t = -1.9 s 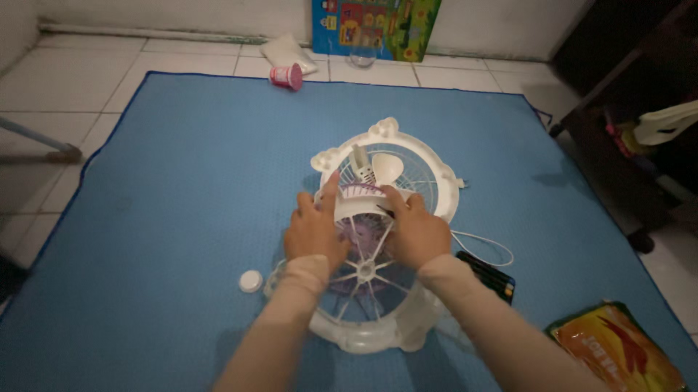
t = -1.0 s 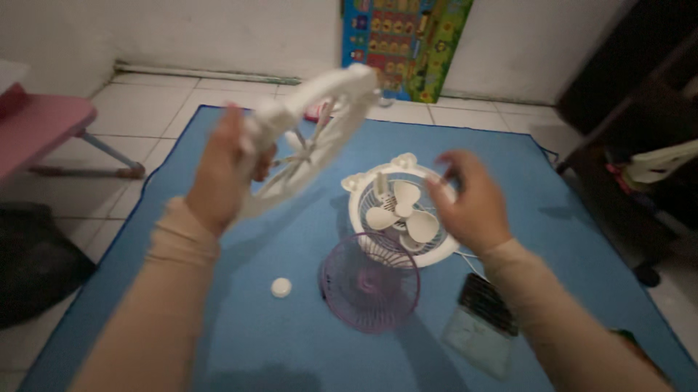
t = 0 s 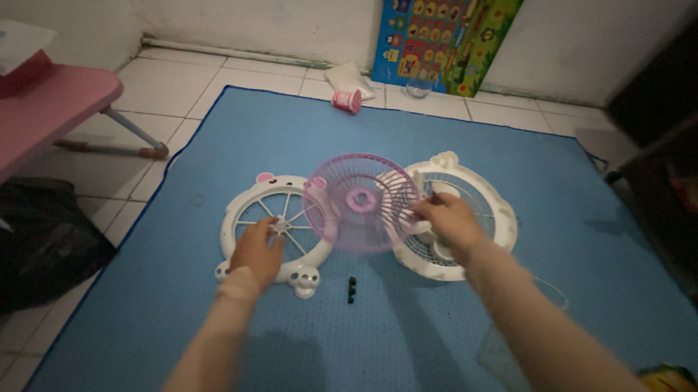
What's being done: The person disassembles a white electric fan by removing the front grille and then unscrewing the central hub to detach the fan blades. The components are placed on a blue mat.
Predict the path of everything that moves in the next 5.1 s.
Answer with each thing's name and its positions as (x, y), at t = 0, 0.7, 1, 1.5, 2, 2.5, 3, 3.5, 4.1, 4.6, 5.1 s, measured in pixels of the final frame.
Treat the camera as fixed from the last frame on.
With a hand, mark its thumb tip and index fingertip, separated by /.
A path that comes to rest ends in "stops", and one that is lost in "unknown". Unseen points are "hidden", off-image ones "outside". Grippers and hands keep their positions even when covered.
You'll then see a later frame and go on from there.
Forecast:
purple round grille: (362, 203) (320, 204) stops
white fan body with blades: (449, 220) (449, 220) (449, 220) (449, 220) (452, 222) (461, 255) (463, 258) (464, 264) (450, 268) (449, 274) (433, 280)
small white round cap: (304, 292) (311, 288) (313, 263) (302, 244) stops
cluster of black screws: (351, 290) (351, 293) (351, 282) (340, 262) stops
small black screwdriver: (432, 200) (358, 271) (350, 272) (370, 228) (423, 267) (455, 273) (496, 281) (479, 328) (497, 279) (476, 283) (487, 319)
left hand: (286, 233)/(279, 212) (319, 297)/(307, 276) (315, 277)/(305, 254) (316, 254)/(313, 239) (400, 235)/(395, 232) (405, 235)/(399, 217) (405, 245)/(398, 217) (426, 296)/(425, 212) (405, 283)/(390, 230) (423, 332)/(421, 285) (436, 366)/(433, 303)
right hand: (420, 209)/(417, 208) (351, 286)/(358, 270) (346, 291)/(354, 275) (363, 240)/(369, 227) (433, 274)/(430, 272) (534, 293)/(500, 287) (481, 291)/(475, 278) (492, 329)/(476, 326) (491, 292)/(482, 279) (478, 288)/(467, 279) (494, 330)/(479, 318)

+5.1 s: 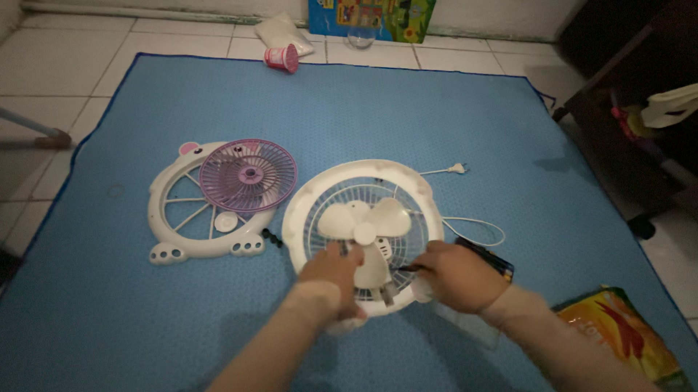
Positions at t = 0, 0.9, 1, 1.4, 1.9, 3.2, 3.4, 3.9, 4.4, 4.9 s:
white fan body with blades: (363, 236) (363, 235) (368, 234) (366, 234) (366, 236) (337, 255) stops
small black screwdriver: (412, 268) (404, 258) (404, 261) (413, 245) (404, 260) (394, 271) (393, 267) (383, 273) (380, 270) (377, 267)
left hand: (364, 322)/(362, 260) (378, 292)/(347, 249) (377, 263)/(359, 231) (384, 269)/(369, 227) (387, 287)/(386, 252) (399, 318)/(358, 273) (398, 318)/(361, 269) (400, 308)/(362, 268) (405, 307)/(363, 266) (409, 305)/(365, 263)
right hand: (418, 277)/(406, 268) (412, 263)/(411, 259) (409, 266)/(408, 259) (419, 253)/(417, 247) (414, 265)/(409, 260) (403, 278)/(394, 269) (402, 278)/(394, 267) (394, 289)/(397, 278) (392, 268)/(396, 265) (400, 287)/(400, 278)

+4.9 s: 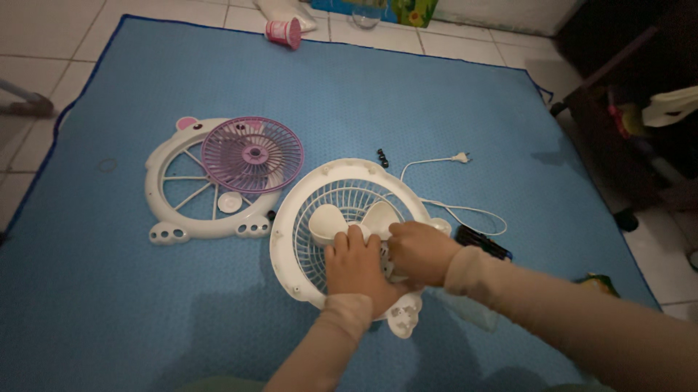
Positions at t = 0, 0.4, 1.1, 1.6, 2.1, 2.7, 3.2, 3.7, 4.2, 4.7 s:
left hand: (423, 286)/(377, 244) (391, 253)/(392, 228) (412, 247)/(417, 243) (404, 245)/(412, 240) (406, 252)/(406, 248) (403, 257)/(406, 255) (408, 251)/(400, 244) (414, 249)/(414, 248) (408, 250)/(401, 245) (403, 246)/(410, 242)
right hand: (409, 269)/(409, 260) (400, 253)/(399, 249) (406, 248)/(412, 222) (406, 252)/(412, 218) (404, 257)/(406, 237) (409, 251)/(406, 243) (406, 251)/(411, 229) (411, 250)/(409, 225) (397, 263)/(411, 218) (403, 254)/(404, 223)

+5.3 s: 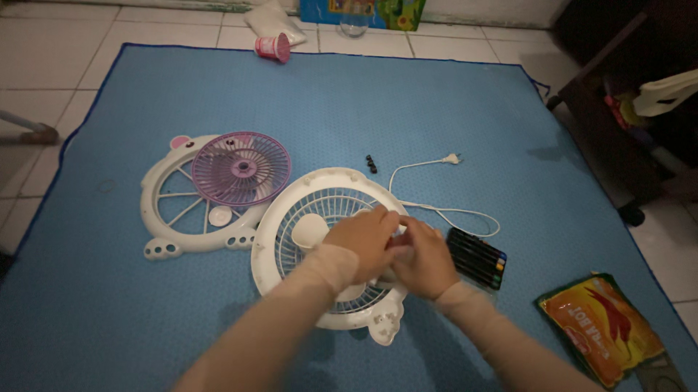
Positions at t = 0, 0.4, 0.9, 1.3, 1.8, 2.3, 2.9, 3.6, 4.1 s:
left hand: (399, 252)/(393, 231) (383, 250)/(389, 240) (397, 244)/(380, 248) (386, 252)/(407, 242) (385, 254)/(380, 249) (387, 255)/(392, 250) (396, 251)/(396, 231) (400, 250)/(387, 246) (384, 264)/(386, 257)
right hand: (389, 254)/(391, 223) (383, 264)/(386, 228) (385, 263)/(386, 226) (387, 260)/(387, 232) (386, 260)/(389, 230) (385, 268)/(380, 227) (391, 253)/(389, 221) (386, 255)/(390, 239) (385, 264)/(382, 228)

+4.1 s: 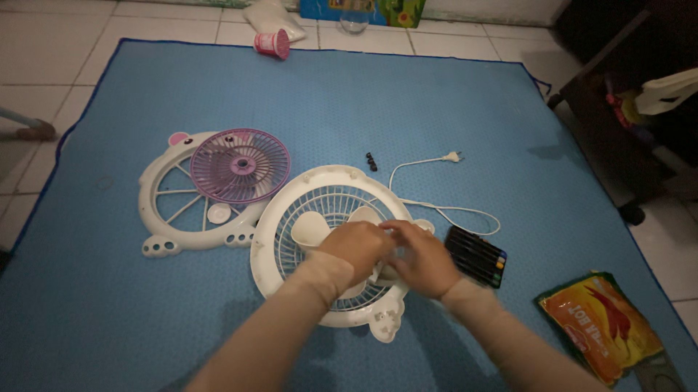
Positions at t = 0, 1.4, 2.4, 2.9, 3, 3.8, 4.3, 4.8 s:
left hand: (385, 262)/(387, 254) (400, 247)/(388, 243) (378, 258)/(379, 247) (377, 264)/(393, 266) (373, 271)/(382, 263) (376, 271)/(376, 270) (387, 266)/(387, 256) (379, 267)/(387, 263)
right hand: (386, 262)/(383, 225) (387, 256)/(388, 242) (383, 267)/(379, 249) (384, 272)/(377, 255) (386, 273)/(378, 255) (382, 283)/(384, 236) (382, 269)/(387, 237) (383, 266)/(381, 236)

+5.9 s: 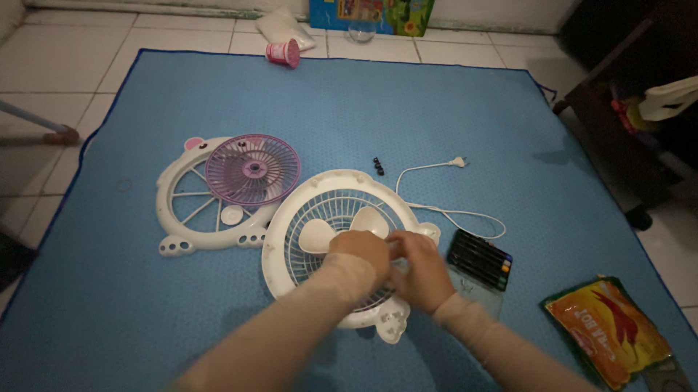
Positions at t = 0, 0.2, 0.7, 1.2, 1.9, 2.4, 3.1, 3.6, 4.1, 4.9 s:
left hand: (382, 270)/(376, 260) (384, 267)/(383, 260) (375, 266)/(387, 264) (362, 273)/(365, 269) (398, 259)/(399, 238) (392, 263)/(392, 256) (389, 255)/(385, 250) (390, 274)/(393, 270) (387, 263)/(384, 257) (390, 273)/(402, 259)
right hand: (386, 268)/(389, 238) (382, 269)/(389, 235) (388, 265)/(381, 229) (397, 254)/(390, 225) (378, 269)/(390, 215) (388, 269)/(383, 222) (384, 271)/(386, 227) (387, 271)/(387, 217) (381, 273)/(382, 235) (381, 272)/(386, 224)

